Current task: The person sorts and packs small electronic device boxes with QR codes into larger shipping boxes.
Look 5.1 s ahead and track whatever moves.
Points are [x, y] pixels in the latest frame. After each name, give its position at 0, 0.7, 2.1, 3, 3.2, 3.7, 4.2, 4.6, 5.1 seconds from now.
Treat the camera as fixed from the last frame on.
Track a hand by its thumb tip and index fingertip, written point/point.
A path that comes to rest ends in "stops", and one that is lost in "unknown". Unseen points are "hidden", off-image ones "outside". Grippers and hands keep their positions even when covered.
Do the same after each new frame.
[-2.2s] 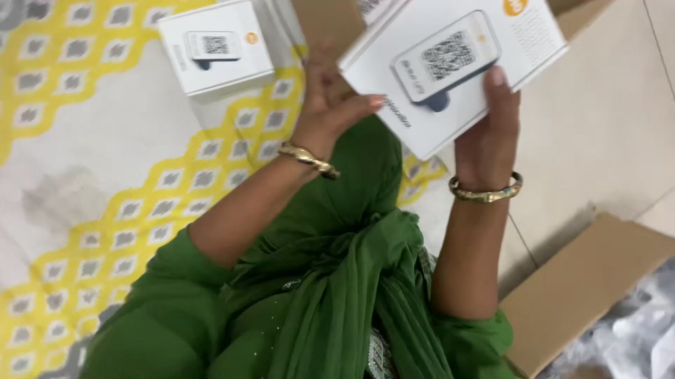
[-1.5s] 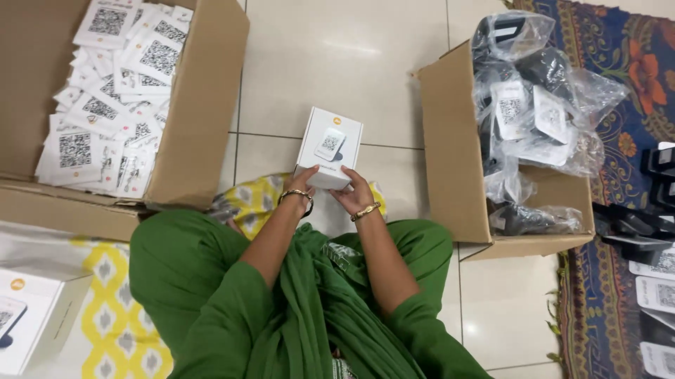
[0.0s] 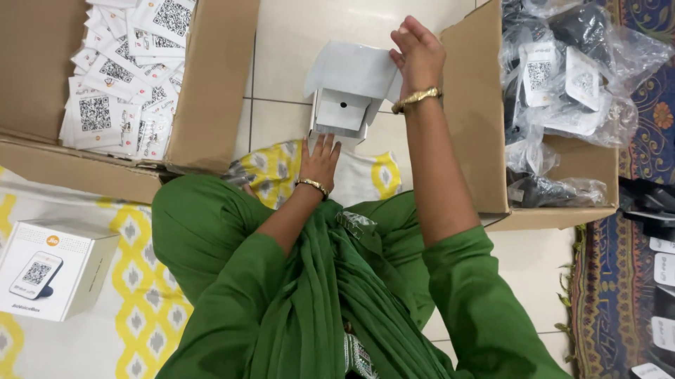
white Jio device box: [344, 108] [346, 98] [340, 126] [340, 126] [340, 126] [340, 126] [340, 126] [312, 117] [310, 123]
plastic-wrapped QR sound device: hidden hidden hidden [513, 222] [499, 244] [393, 221] [315, 117] [314, 128] [315, 128]
left hand: [328, 170]/[337, 141] [353, 159]/[340, 137] [419, 169]/[422, 156] [569, 205]/[566, 157] [566, 232]/[585, 175] [388, 213]/[389, 200] [296, 98]/[289, 95] [293, 120]/[279, 106] [302, 171]/[295, 112]
right hand: [405, 29]/[408, 20] [402, 5]/[403, 4] [524, 113]/[550, 80] [619, 221]/[604, 208] [552, 261]/[561, 230] [435, 223]/[429, 210] [329, 106]/[338, 109] [331, 122]/[341, 110] [313, 173]/[331, 111]

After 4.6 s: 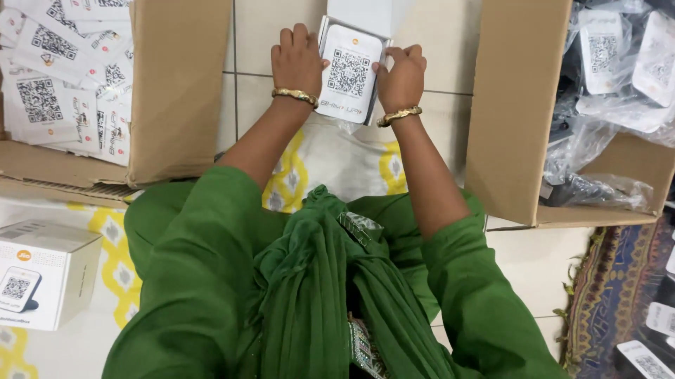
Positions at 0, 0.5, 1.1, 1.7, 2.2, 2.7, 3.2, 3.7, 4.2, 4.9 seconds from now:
white Jio device box: [353, 65] [352, 74] [363, 80] [348, 65] [348, 65] [348, 65] [348, 65] [339, 70] [346, 64] [352, 56]
plastic-wrapped QR sound device: [349, 74] [352, 75] [374, 75] [365, 63] [365, 63] [365, 63] hidden hidden hidden hidden
QR code card packet: hidden hidden hidden [52, 151] outside [245, 71] [342, 74] [337, 73] [344, 64] [344, 64]
left hand: [329, 66]/[314, 48] [338, 129]/[334, 57] [331, 131]/[326, 79] [307, 134]/[300, 106] [239, 97]/[249, 80] [212, 69]/[231, 60] [319, 85]/[320, 56] [336, 114]/[341, 75] [335, 93]/[319, 68] [318, 53]/[321, 43]
right hand: [373, 70]/[386, 56] [349, 131]/[376, 58] [347, 127]/[357, 76] [101, 185]/[49, 153] [41, 122]/[21, 126] [322, 100]/[306, 86] [358, 86]/[374, 66] outside/[394, 9] [382, 69]/[396, 28] [397, 59]/[407, 31]

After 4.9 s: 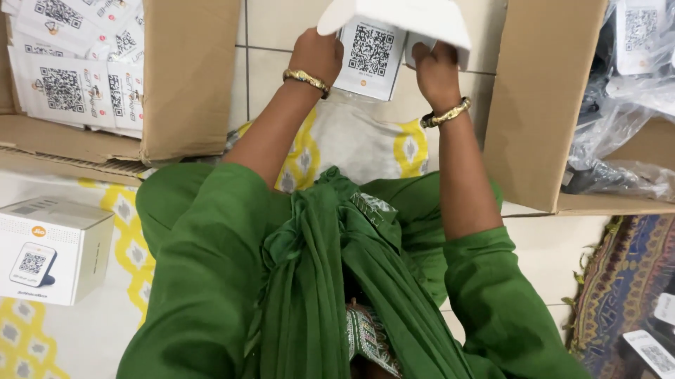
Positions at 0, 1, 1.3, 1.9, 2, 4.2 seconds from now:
white Jio device box: [374, 47] [376, 61] [381, 54] [374, 19] [376, 18] outside
left hand: [337, 42]/[340, 32] [335, 78]/[343, 28] [347, 68]/outside outside outside outside
right hand: [421, 52]/[435, 22] [389, 102]/[405, 70] [402, 87]/[427, 30] outside outside [393, 32]/outside

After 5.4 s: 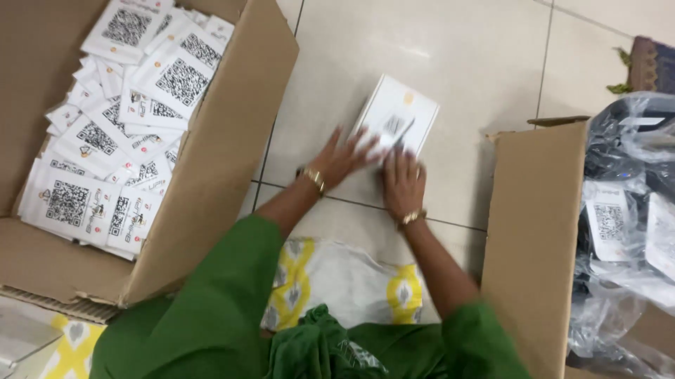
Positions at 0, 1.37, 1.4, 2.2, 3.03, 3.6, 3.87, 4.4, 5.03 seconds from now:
white Jio device box: [19, 342] [15, 302] [13, 299] [174, 212] [421, 216] [398, 217] [391, 223] [385, 223] [385, 213]
left hand: [354, 160]/[384, 151] outside outside [145, 293]/[154, 274] [387, 191]/[373, 180] [379, 239]/[374, 237] [375, 248]/[369, 252] [332, 288]/[333, 283] [383, 260]/[383, 241]
right hand: [389, 171]/[392, 150] [5, 337]/[51, 291] [1, 341]/[49, 297] [223, 265]/[243, 217] [407, 236]/[459, 215] [409, 253]/[414, 248] [405, 254]/[401, 260] [405, 295]/[415, 287] unknown

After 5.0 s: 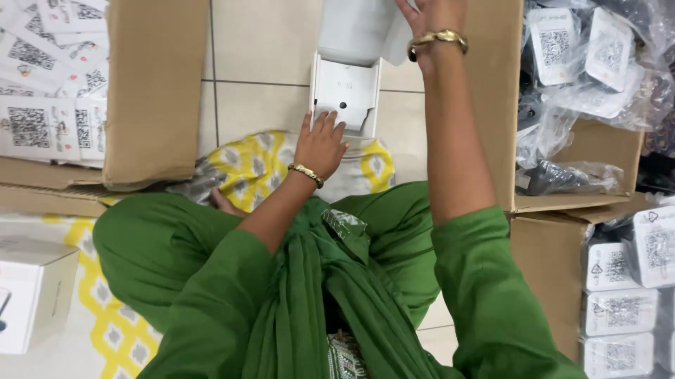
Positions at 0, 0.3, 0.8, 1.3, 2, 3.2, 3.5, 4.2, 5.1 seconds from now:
white Jio device box: [346, 95] [344, 93] [331, 74] [331, 74] [331, 74] [331, 74] [331, 74] [325, 49] [153, 270]
plastic-wrapped QR sound device: hidden hidden hidden [551, 91] [475, 153] [330, 60] [320, 51] [317, 39] [168, 262]
left hand: [346, 143]/[344, 122] [324, 104]/[332, 55] [342, 120]/[339, 85] [358, 131]/[356, 105] [439, 168]/[447, 122] [318, 22]/[302, 7] [305, 33]/[289, 13] [321, 93]/[311, 31] [111, 214]/[91, 196]

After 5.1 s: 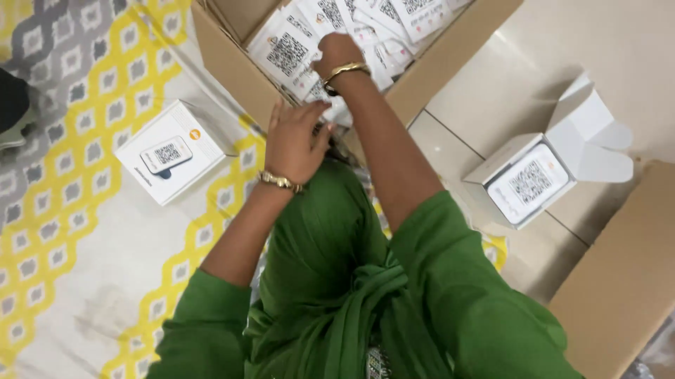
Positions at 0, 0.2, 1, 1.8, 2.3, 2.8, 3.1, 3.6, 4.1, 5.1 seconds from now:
white Jio device box: [527, 184] [527, 184] [527, 184] [527, 184] [668, 124] [667, 132] [665, 141] [652, 141] [643, 147] [605, 155]
QR code card packet: [322, 68] [313, 80] [309, 19] [516, 147] [507, 147] [520, 150] stops
left hand: [331, 127]/[330, 106] [309, 142]/[309, 133] [291, 30]/[296, 24] [487, 147]/[504, 132] [485, 184]/[499, 142] [507, 137]/[521, 94] [497, 133]/[525, 108] [495, 128]/[511, 111] [482, 143]/[517, 114] [473, 194]/[508, 145]
right hand: [314, 68]/[325, 54] [291, 103]/[303, 58] [346, 38]/[348, 33] [509, 173]/[521, 171] [637, 150]/[583, 131] [554, 161]/[574, 153] [552, 167]/[576, 161] [552, 169]/[574, 152] [519, 175]/[559, 163] [487, 193]/[531, 171]

